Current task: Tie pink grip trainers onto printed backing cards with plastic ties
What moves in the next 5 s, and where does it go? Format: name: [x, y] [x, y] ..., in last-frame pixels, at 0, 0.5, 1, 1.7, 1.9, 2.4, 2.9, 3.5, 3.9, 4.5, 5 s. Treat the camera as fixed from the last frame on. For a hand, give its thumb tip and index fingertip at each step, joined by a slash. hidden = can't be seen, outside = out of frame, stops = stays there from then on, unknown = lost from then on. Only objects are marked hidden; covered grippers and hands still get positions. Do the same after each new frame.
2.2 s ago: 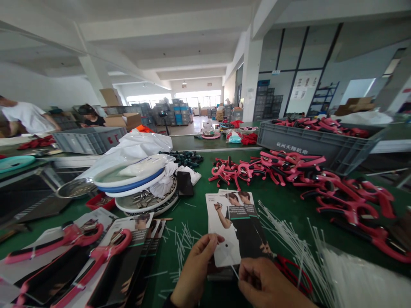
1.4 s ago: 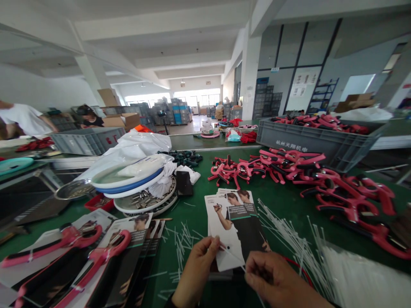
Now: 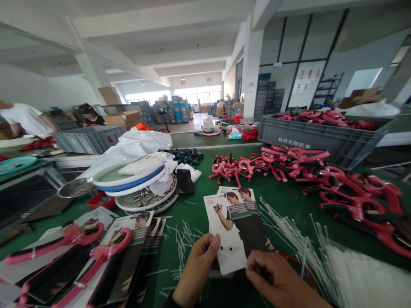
printed backing card: [235, 234] [236, 234] [235, 234] [233, 226] [234, 224] [235, 227] [235, 228] [231, 232] [233, 227] [228, 227] [231, 221]
white plastic tie: [253, 239] [259, 225] [265, 233] [272, 240] [269, 239] [260, 230] [261, 228] [254, 230] [248, 228] [243, 264] [245, 242]
left hand: [220, 236]/[217, 250] [228, 244]/[208, 221] [237, 261]/[229, 230] [245, 269]/[227, 224] [247, 271]/[233, 229] [240, 257]/[238, 259] [247, 263]/[243, 268] [242, 267]/[240, 271] [234, 255]/[233, 259] [234, 248]/[243, 254] [245, 244]/[251, 245]
right hand: [248, 271]/[254, 284] [251, 230]/[254, 238] [249, 241]/[252, 247] [253, 246]/[252, 249] [249, 244]/[250, 248] [252, 244]/[252, 249] [253, 241]/[258, 252] [257, 238]/[255, 218] [261, 270]/[245, 244] [250, 255]/[244, 241] [256, 245]/[250, 234]

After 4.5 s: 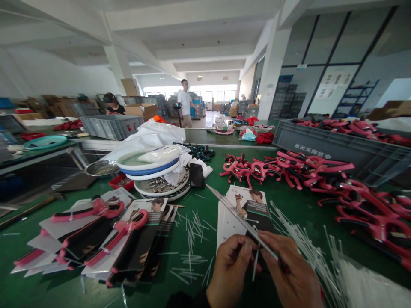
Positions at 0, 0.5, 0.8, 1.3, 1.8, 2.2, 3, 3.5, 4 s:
printed backing card: [243, 222] [248, 218] [248, 225] [248, 225] [241, 225] [233, 226] [236, 229] [250, 235] [251, 232]
white plastic tie: [256, 258] [262, 238] [260, 232] [263, 238] [250, 232] [233, 235] hidden hidden hidden
left hand: [249, 242]/[256, 250] [262, 240]/[267, 242] [265, 239]/[260, 236] [265, 243]/[261, 245] [243, 231]/[241, 234] [236, 243]/[236, 239] [236, 240]/[232, 230] [233, 239]/[223, 212] [234, 233]/[219, 209]
right hand: [264, 252]/[258, 238] [272, 243]/[264, 233] [274, 242]/[266, 230] [273, 241]/[265, 230] [263, 255]/[255, 239] [260, 261]/[242, 242] [251, 259]/[238, 242] [347, 192]/[352, 185] [363, 199]/[360, 195]

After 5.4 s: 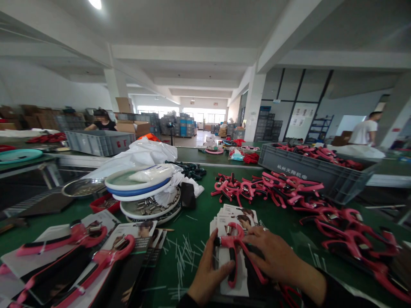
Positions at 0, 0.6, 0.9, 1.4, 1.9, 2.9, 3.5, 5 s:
left hand: [229, 262]/[217, 230] [219, 229]/[218, 221] [237, 223]/[235, 220] [239, 232]/[244, 236] [239, 234]/[244, 238] [241, 236]/[244, 240] [239, 236]/[245, 241] [236, 242]/[242, 246]
right hand: [253, 250]/[243, 241] [243, 245]/[240, 248] [245, 245]/[241, 248] [240, 238]/[240, 245] [242, 237]/[242, 244] [243, 240]/[242, 246] stops

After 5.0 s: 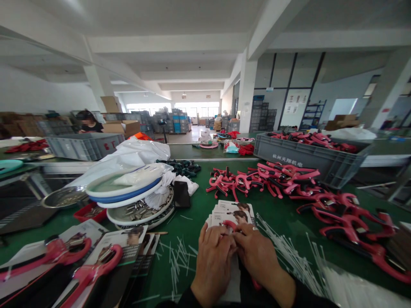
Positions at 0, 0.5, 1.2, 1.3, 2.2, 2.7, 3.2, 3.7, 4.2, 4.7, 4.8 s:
printed backing card: [236, 259] [235, 257] [237, 264] [238, 262] [238, 266] [240, 268] [242, 268] [242, 264] [241, 263] [235, 262] [235, 262]
white plastic tie: hidden hidden hidden hidden hidden hidden hidden [212, 268] [213, 282] [210, 274] [208, 270]
pink grip trainer: [234, 241] [232, 243] [236, 250] [237, 249] [235, 252] [237, 253] [239, 253] [240, 254] [240, 254] [234, 254] [233, 254]
left hand: [229, 244]/[236, 247] [230, 246]/[231, 236] [236, 243]/[239, 245] [234, 242]/[237, 242] [234, 237]/[234, 234] [234, 243]/[235, 238] [234, 240]/[234, 236] [211, 264]/[203, 247] [229, 306]/[225, 280] [219, 279]/[224, 281] [219, 277]/[223, 282]
right hand: [236, 239]/[231, 239] [238, 242]/[236, 248] [242, 246]/[242, 254] [243, 246]/[242, 254] [244, 256]/[240, 261] [246, 259]/[242, 264] [256, 244]/[252, 250] [290, 262]/[280, 253] unknown

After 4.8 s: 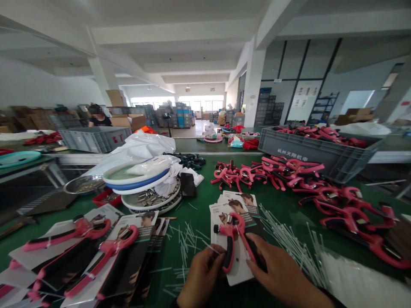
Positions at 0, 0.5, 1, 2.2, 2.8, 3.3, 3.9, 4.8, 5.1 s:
printed backing card: [239, 244] [239, 243] [236, 237] [234, 239] stops
white plastic tie: [215, 249] [214, 251] [220, 251] [232, 241] [232, 241] [232, 241] [232, 244] [233, 247] [234, 248]
pink grip trainer: [237, 237] [237, 237] [234, 232] [230, 232] stops
left hand: [224, 254]/[227, 259] [224, 253]/[228, 258] [224, 251]/[227, 251] [225, 247]/[232, 246] [225, 248]/[232, 246] [225, 248]/[232, 245] [226, 247]/[232, 246] [229, 250]/[234, 251] [229, 251]/[233, 252]
right hand: [253, 259]/[247, 235] [254, 263]/[245, 247] [248, 248]/[244, 249] [239, 245]/[237, 244] [239, 245]/[236, 244] [238, 244]/[236, 244] [235, 247]/[233, 245] [236, 250]/[232, 250] [236, 248]/[231, 249]

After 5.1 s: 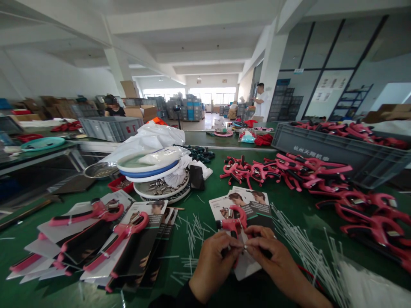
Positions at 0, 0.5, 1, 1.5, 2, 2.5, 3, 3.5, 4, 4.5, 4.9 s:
printed backing card: [241, 236] [241, 236] [240, 237] [244, 236] [244, 235] [246, 234] [251, 236] [252, 238] [251, 241] [250, 239] [247, 236]
red-handled scissors: [308, 281] [308, 281] [308, 281] [308, 281] [308, 281] [308, 281] [298, 281] [289, 272] [297, 270] [317, 284] [279, 243]
left hand: [238, 248]/[243, 250] [246, 253]/[248, 251] [245, 253]/[249, 251] [247, 256]/[252, 256] [247, 261]/[253, 258] [243, 258]/[251, 251] [243, 254]/[247, 249] [238, 251]/[242, 241] [254, 269]/[263, 249] [266, 269]/[271, 252] [268, 266]/[266, 250]
right hand: [247, 246]/[241, 246] [243, 253]/[241, 250] [254, 245]/[252, 252] [267, 253]/[264, 255] [258, 260]/[248, 257] [258, 265]/[246, 262] [318, 284]/[300, 267] [294, 288]/[283, 260] [304, 281]/[294, 265] [310, 277]/[297, 258] [286, 248]/[270, 231]

